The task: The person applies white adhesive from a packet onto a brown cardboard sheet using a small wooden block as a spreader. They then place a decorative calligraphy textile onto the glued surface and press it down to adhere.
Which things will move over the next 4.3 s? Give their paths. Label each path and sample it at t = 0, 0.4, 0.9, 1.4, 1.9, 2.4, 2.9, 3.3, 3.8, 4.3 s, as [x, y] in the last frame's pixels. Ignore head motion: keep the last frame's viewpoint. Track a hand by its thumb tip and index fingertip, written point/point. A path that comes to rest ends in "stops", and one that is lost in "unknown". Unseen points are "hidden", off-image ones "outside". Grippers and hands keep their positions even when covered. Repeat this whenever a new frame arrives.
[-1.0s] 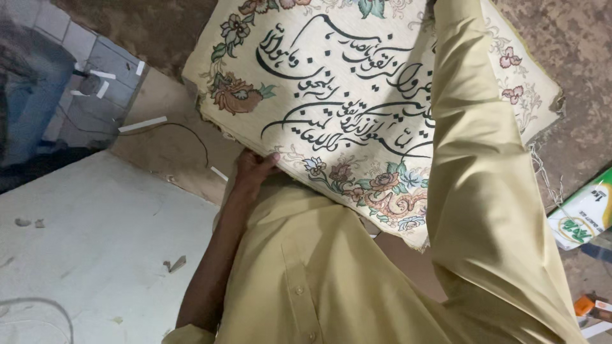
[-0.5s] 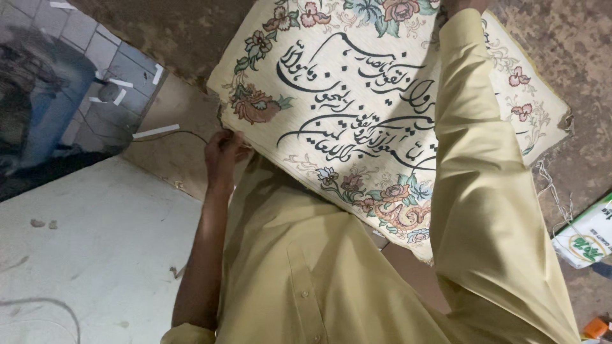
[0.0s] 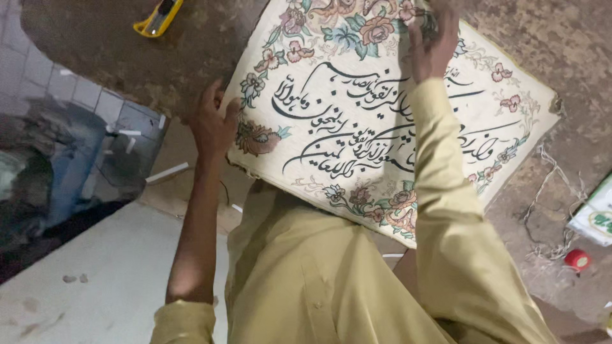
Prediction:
floral calligraphy textile: [392, 103] [392, 107] [365, 105] [371, 111] [368, 107] [367, 98] [367, 101] [389, 110] [390, 110] [378, 111]
left hand: [237, 95]/[217, 80] [245, 70]/[236, 67] [241, 62]/[227, 50] [229, 58]/[221, 44] [228, 64]/[220, 49] [232, 59]/[225, 39] [237, 63]/[229, 41] [246, 68]/[234, 47] [253, 69]/[239, 49] [253, 68]/[241, 60]

